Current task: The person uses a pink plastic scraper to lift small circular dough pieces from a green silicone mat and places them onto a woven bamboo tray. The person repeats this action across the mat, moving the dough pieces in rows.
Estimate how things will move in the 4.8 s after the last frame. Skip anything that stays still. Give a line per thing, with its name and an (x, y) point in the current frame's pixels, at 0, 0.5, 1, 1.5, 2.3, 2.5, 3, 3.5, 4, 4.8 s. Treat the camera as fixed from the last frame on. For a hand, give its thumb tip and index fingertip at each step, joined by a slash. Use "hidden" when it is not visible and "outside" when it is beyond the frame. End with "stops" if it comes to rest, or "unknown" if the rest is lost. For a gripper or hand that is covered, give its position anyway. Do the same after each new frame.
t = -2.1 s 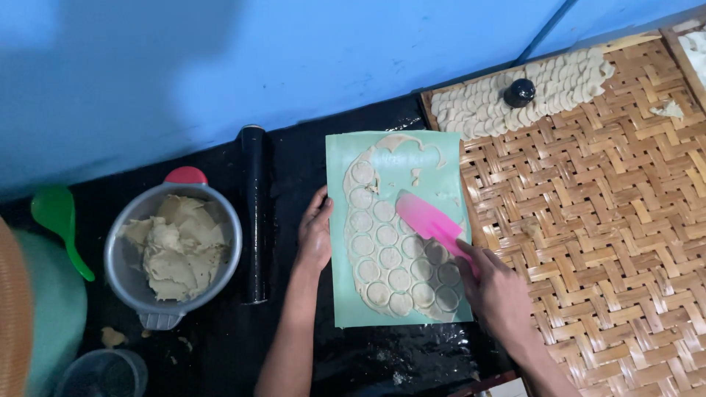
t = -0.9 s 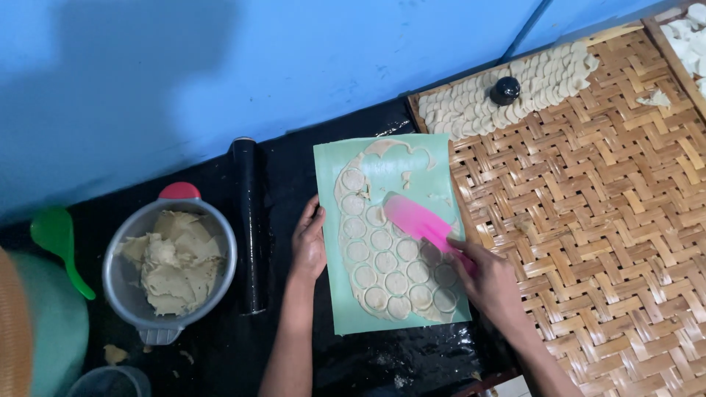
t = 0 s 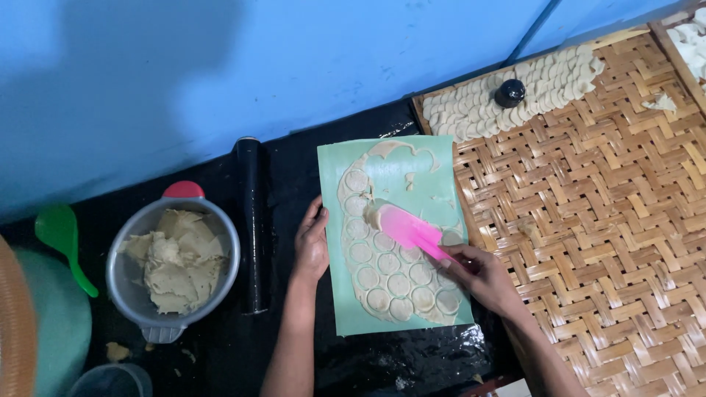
pink plastic scraper: (417, 234) (506, 184) (636, 110) (625, 110) (634, 114) (586, 147) (481, 220) (466, 224) (458, 226) (478, 164)
green silicone mat: (393, 234) (392, 237) (391, 238) (391, 238) (392, 239) (391, 236) (373, 213) (359, 215) (359, 218) (360, 221)
round dough piece: (374, 215) (482, 152) (621, 74) (604, 84) (599, 81) (599, 81) hidden hidden hidden hidden
round dough piece: (451, 240) (451, 240) (451, 240) (451, 240) (451, 240) (451, 240) (451, 240) (451, 240) (451, 240) (450, 137)
left hand: (324, 210)/(331, 194) (325, 212)/(329, 196) (324, 211)/(329, 195) (323, 211)/(330, 197) (324, 213)/(331, 201) (328, 215)/(336, 196) (302, 202)/(318, 192) (287, 200)/(302, 192) (287, 205)/(300, 195) (295, 208)/(305, 214)
right hand: (445, 265)/(441, 254) (522, 230)/(517, 219) (632, 141)/(638, 137) (629, 137)/(635, 131) (631, 146)/(637, 140) (590, 186)/(596, 174) (497, 258)/(503, 241) (487, 264)/(490, 245) (482, 260)/(486, 242) (496, 197)/(497, 185)

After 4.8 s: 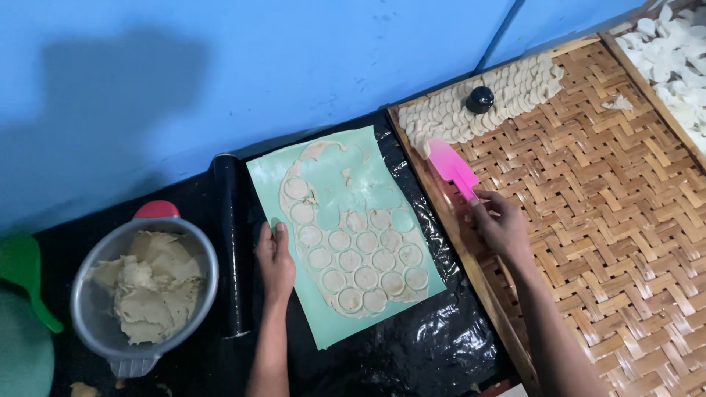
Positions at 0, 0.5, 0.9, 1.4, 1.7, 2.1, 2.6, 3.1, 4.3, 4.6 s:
pink plastic scraper: (456, 172) (462, 166) (469, 188) (444, 226) (436, 236) (436, 241) (433, 241) (430, 245) (473, 168) (480, 171)
green silicone mat: (346, 234) (348, 232) (350, 227) stops
round dough piece: (390, 239) (390, 239) (390, 239) (390, 239) (390, 239) (390, 239) (390, 239) (387, 232) (443, 147) (431, 150)
left hand: (280, 225)/(290, 231) (273, 221)/(288, 228) (275, 210)/(286, 224) (278, 203)/(284, 221) (273, 203)/(282, 214) (272, 203)/(280, 218) (273, 202)/(284, 215) (273, 204)/(281, 220) stops
right hand: (475, 202)/(475, 191) (478, 200)/(482, 182) (484, 227)/(488, 205) (467, 263)/(469, 242) (464, 271)/(464, 250) (469, 274)/(466, 255) (466, 271)/(466, 254) (465, 276)/(458, 266) (487, 201)/(492, 188) (492, 208)/(498, 190)

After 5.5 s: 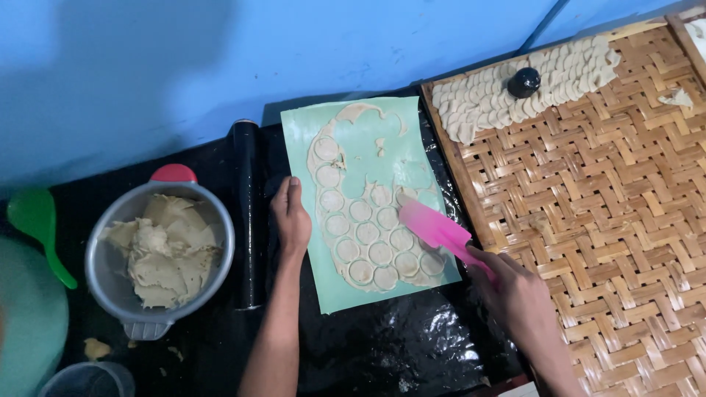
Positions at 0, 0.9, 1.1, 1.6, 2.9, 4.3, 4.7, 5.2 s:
pink plastic scraper: (440, 232) (440, 228) (441, 229) (433, 232) (514, 160) (464, 221) (472, 226) (479, 218)
round dough piece: (387, 218) (387, 218) (387, 218) (387, 218) (480, 132) stops
right hand: (470, 272)/(472, 247) (469, 269)/(467, 246) (472, 270)/(471, 248) (460, 263)/(464, 246) (523, 195)/(529, 188) (482, 263)/(487, 244) (488, 269)/(492, 249) (492, 260)/(497, 241)

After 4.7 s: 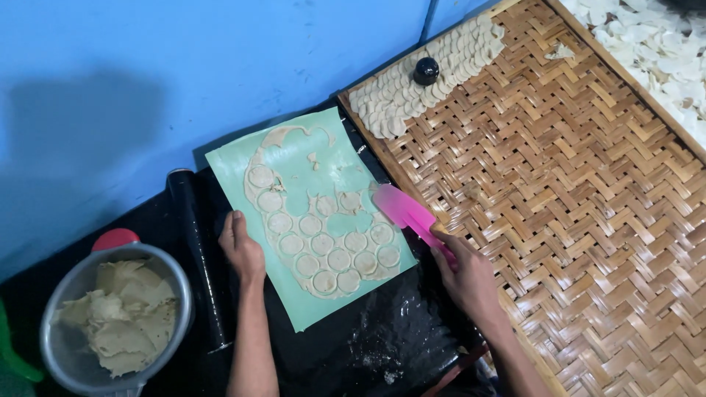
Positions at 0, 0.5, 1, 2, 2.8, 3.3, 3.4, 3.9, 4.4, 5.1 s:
pink plastic scraper: (410, 215) (414, 207) (394, 201) (403, 222) (383, 220) (377, 219) (372, 223) (388, 187) (371, 179) (375, 197)
small dough scrap: hidden hidden hidden hidden hidden hidden hidden (351, 170) (333, 169) (333, 169)
right hand: (434, 251)/(433, 231) (435, 241)/(435, 222) (427, 229)/(422, 210) (439, 253)/(434, 231) (422, 251)/(412, 230) (412, 248)/(406, 231) (409, 251)/(402, 232) (410, 226)/(412, 205) (414, 210)/(400, 191) (415, 218)/(404, 200)

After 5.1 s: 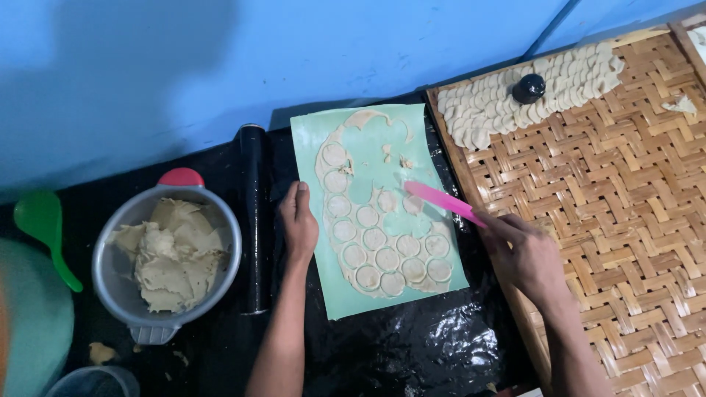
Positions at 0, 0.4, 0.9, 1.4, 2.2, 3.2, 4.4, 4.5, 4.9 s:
pink plastic scraper: (446, 202) (464, 205) (475, 202) (457, 216) (489, 200) (498, 181) (424, 221) (424, 222) (475, 199)
round dough piece: (413, 204) (413, 204) (413, 204) (413, 204) (454, 176) (470, 143) stops
round dough piece: (387, 202) (387, 202) (387, 202) (387, 202) (387, 202) (387, 202) (385, 202) (386, 202) (442, 176)
right hand: (483, 235)/(476, 213) (492, 243)/(490, 220) (498, 243)/(502, 225) (486, 250)/(485, 229) (512, 247)/(508, 233) (523, 223)/(529, 202) (459, 259)/(456, 242) (458, 259)/(453, 244) (501, 249)/(491, 245)

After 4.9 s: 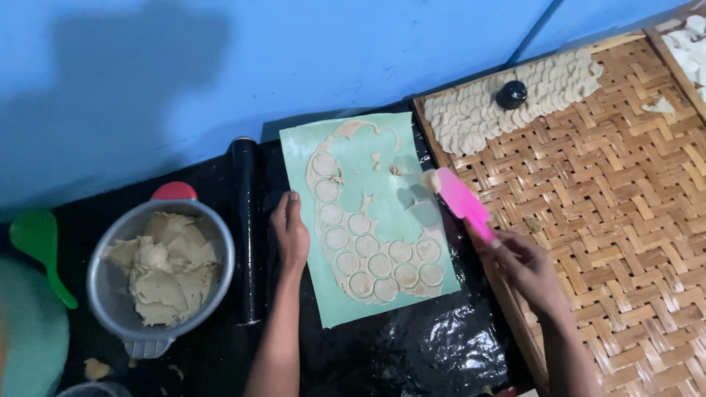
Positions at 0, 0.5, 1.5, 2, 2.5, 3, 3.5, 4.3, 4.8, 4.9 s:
pink plastic scraper: (464, 203) (515, 167) (408, 234) (407, 237) (409, 234) (398, 218) (407, 230) (410, 234) (522, 166) (522, 163)
round dough piece: (431, 181) (485, 142) (475, 142) (475, 142) (475, 142) (475, 142) (475, 142) (475, 142) hidden hidden
round dough piece: (359, 224) (359, 224) (359, 224) (359, 224) (359, 224) (359, 224) (359, 224) (370, 223) (498, 138) (497, 136)
right hand: (491, 251)/(482, 247) (530, 204)/(532, 197) (445, 270)/(442, 247) (445, 271)/(440, 252) (446, 272)/(441, 250) (438, 255)/(428, 233) (441, 264)/(439, 246) (449, 270)/(442, 257) (535, 206)/(541, 199) (533, 203)/(538, 196)

